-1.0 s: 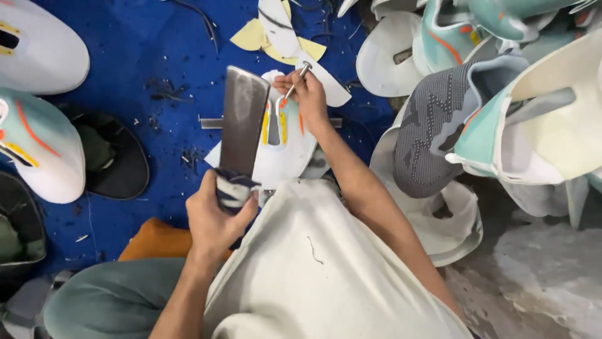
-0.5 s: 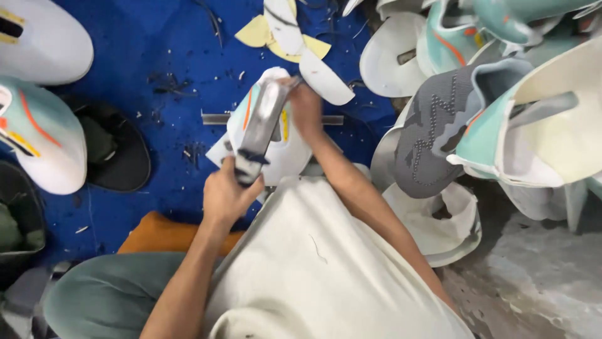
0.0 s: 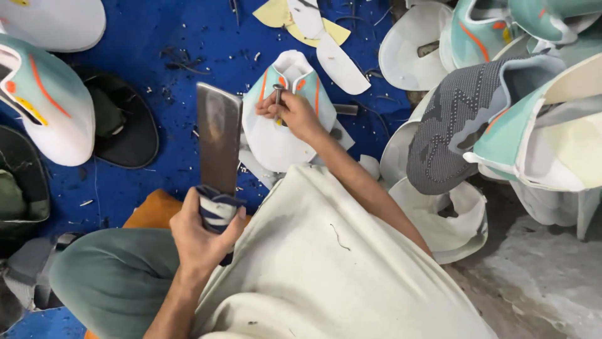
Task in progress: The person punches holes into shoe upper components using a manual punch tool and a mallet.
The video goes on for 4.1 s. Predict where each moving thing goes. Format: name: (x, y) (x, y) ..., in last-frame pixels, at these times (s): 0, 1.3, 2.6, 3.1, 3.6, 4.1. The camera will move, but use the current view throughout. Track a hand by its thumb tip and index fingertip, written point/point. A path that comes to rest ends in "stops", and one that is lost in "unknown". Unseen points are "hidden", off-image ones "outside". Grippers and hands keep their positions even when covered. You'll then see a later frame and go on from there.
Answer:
flat metal bar mallet with wrapped handle: (219, 155) (244, 133) (229, 112) (257, 127) (183, 185) (220, 179)
metal hole punch: (278, 102) (288, 75) (285, 64) (283, 64) (280, 63) (325, 84)
left hand: (241, 207)/(214, 208) (255, 187)/(232, 180) (253, 176)/(229, 168) (261, 169)/(240, 158) (237, 188)/(190, 173) (231, 228)/(200, 224)
right hand: (268, 105)/(266, 106) (285, 73)/(279, 81) (281, 59)/(276, 64) (273, 78)/(271, 66) (275, 64)/(272, 68) (339, 72)/(328, 72)

